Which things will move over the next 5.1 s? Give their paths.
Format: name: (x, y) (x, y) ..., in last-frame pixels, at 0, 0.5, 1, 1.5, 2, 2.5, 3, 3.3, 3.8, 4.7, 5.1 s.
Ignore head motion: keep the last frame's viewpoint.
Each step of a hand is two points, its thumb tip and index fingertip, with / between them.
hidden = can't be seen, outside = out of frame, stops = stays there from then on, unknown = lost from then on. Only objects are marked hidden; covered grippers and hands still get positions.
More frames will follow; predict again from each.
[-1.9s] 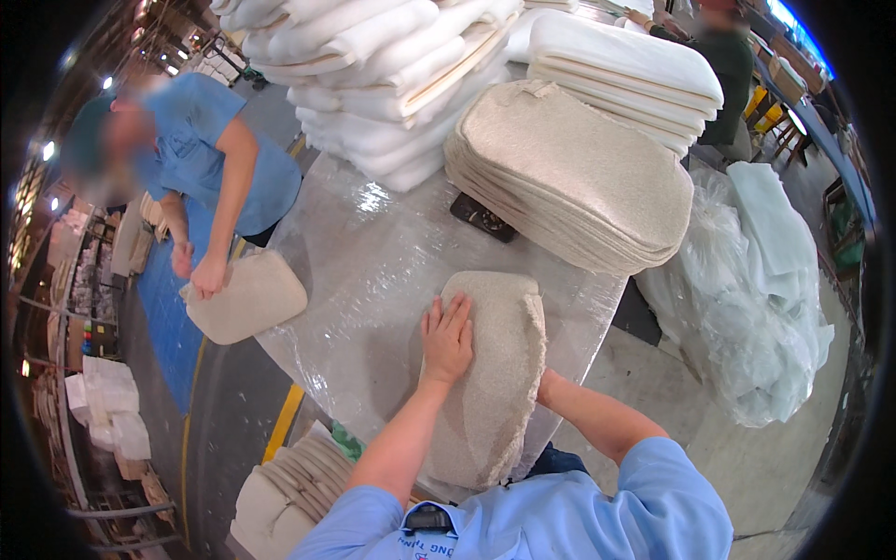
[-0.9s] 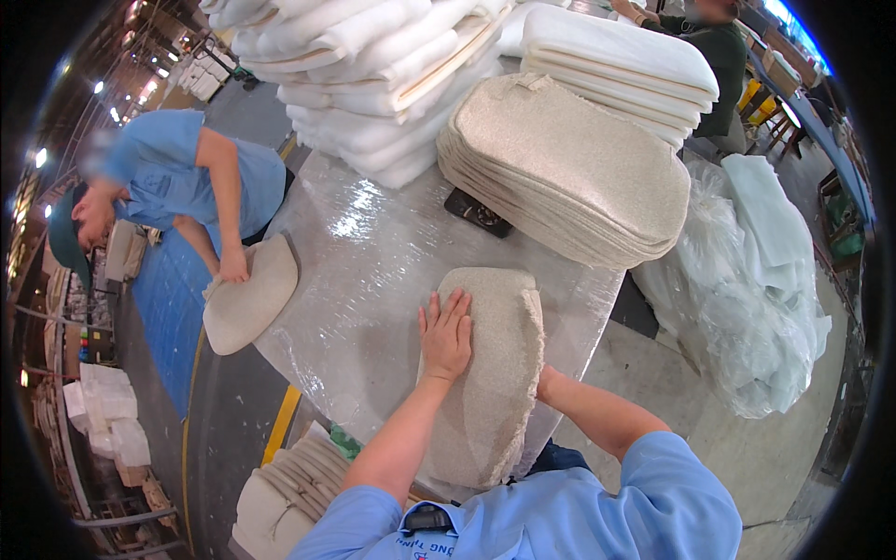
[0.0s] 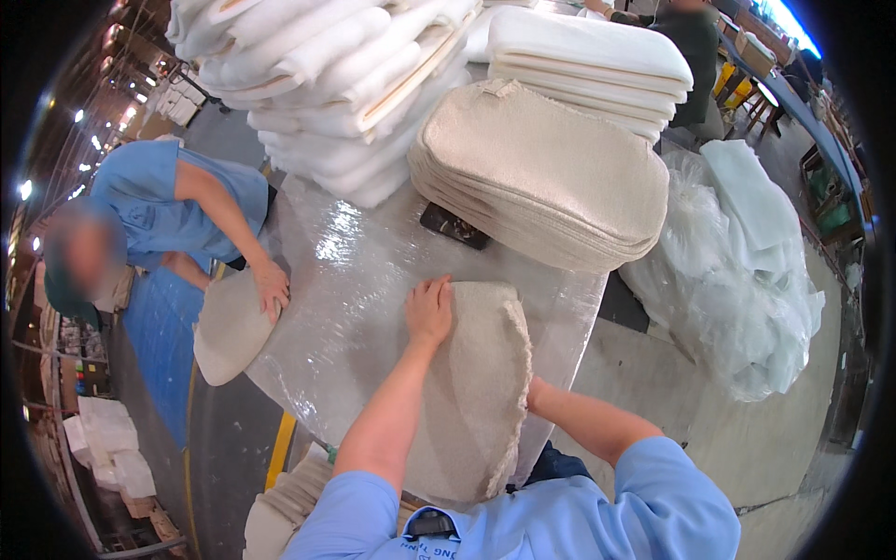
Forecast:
beige fabric cushion cover: (469, 386) (470, 386) (469, 387) (469, 386) (469, 387) (470, 387) (477, 380) (484, 375) (467, 389) stops
right hand: (475, 392)/(463, 375) (475, 396)/(463, 377) (473, 393)/(461, 375) (473, 394)/(461, 375) (475, 396)/(462, 377) (473, 394)/(460, 374) (482, 392)/(467, 373) (485, 389)/(470, 370) (484, 391)/(468, 368) (475, 379)/(464, 357) (463, 372)/(453, 352)

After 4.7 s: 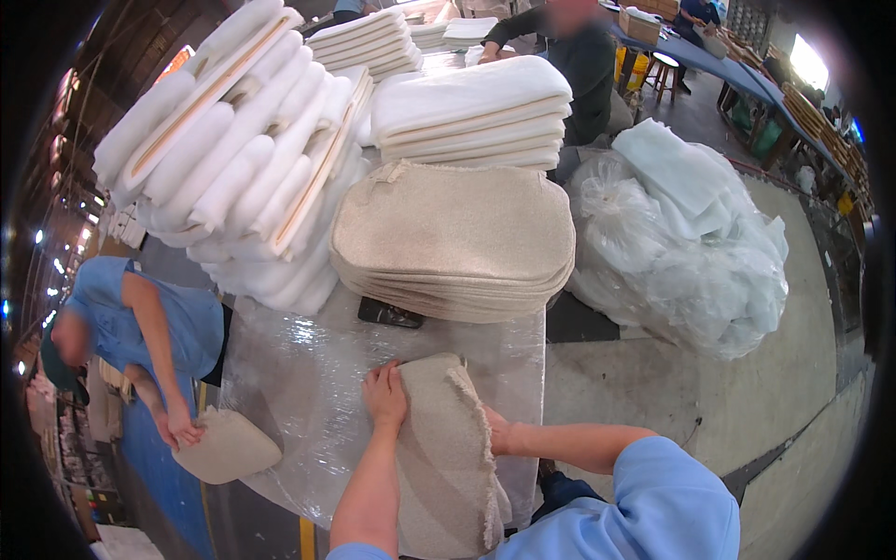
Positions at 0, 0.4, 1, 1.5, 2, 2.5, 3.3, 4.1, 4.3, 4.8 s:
left hand: (395, 369)/(395, 361) (395, 370)/(396, 360) (396, 368)/(397, 359) (396, 370)/(398, 361) (396, 369)/(398, 359) (397, 369)/(394, 357) (472, 478)/(470, 460) (494, 466)/(489, 451) (500, 469)/(497, 454) (378, 385)/(370, 379)
right hand: (453, 444)/(437, 426) (441, 440)/(427, 424) (475, 457)/(453, 441) (451, 454)/(433, 438) (457, 459)/(440, 444) (529, 484)/(511, 472) (533, 499)/(521, 485) (485, 469)/(467, 461) (477, 466)/(458, 460) (465, 466)/(446, 458)

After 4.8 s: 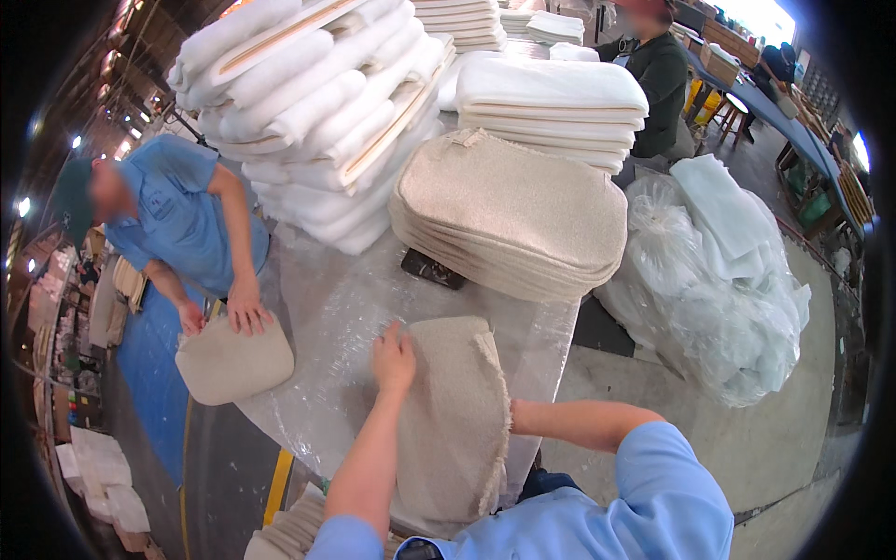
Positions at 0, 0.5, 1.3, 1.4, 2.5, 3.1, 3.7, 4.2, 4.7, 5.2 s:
left hand: (404, 336)/(396, 329) (408, 337)/(404, 332) (416, 420)/(402, 395) (416, 419)/(402, 394) (419, 365)/(412, 349) (418, 368)/(413, 352) (424, 381)/(411, 361) (440, 509)/(432, 491) (454, 470)/(441, 452) (455, 484)/(442, 467)
right hand: (464, 437)/(447, 424) (473, 442)/(454, 426) (477, 454)/(458, 440) (477, 454)/(458, 440) (485, 456)/(468, 445) (490, 473)/(475, 469) (508, 487)/(495, 480) (508, 500)/(495, 490) (447, 377)/(440, 336) (461, 453)/(443, 411)

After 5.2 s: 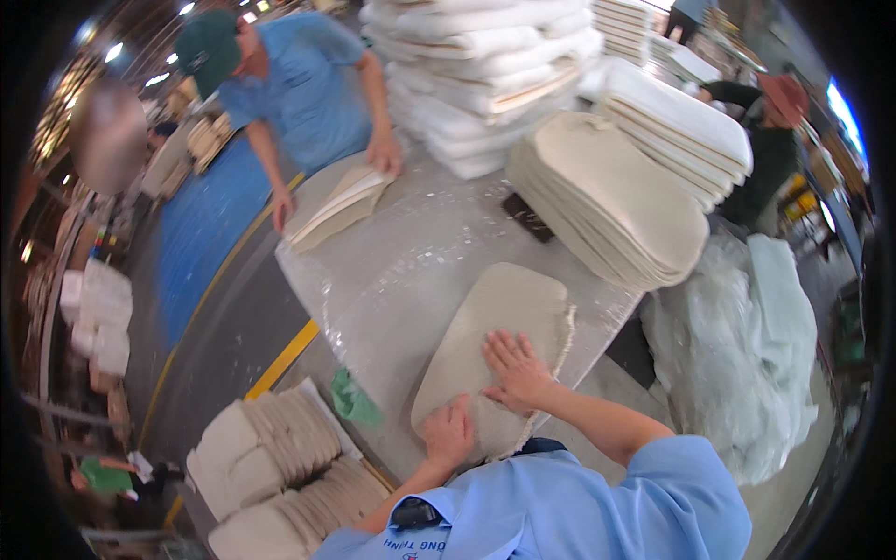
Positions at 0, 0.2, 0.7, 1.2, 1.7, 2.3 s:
left hand: (466, 416)/(463, 395) (400, 443)/(393, 425) (355, 378)/(352, 367) (374, 370)/(384, 372) (334, 380)/(333, 375) (443, 346)/(439, 338)
right hand: (487, 389)/(489, 343) (488, 386)/(493, 338) (488, 386)/(491, 341) (488, 393)/(492, 345) (497, 348)/(499, 310) (461, 369)/(465, 331)

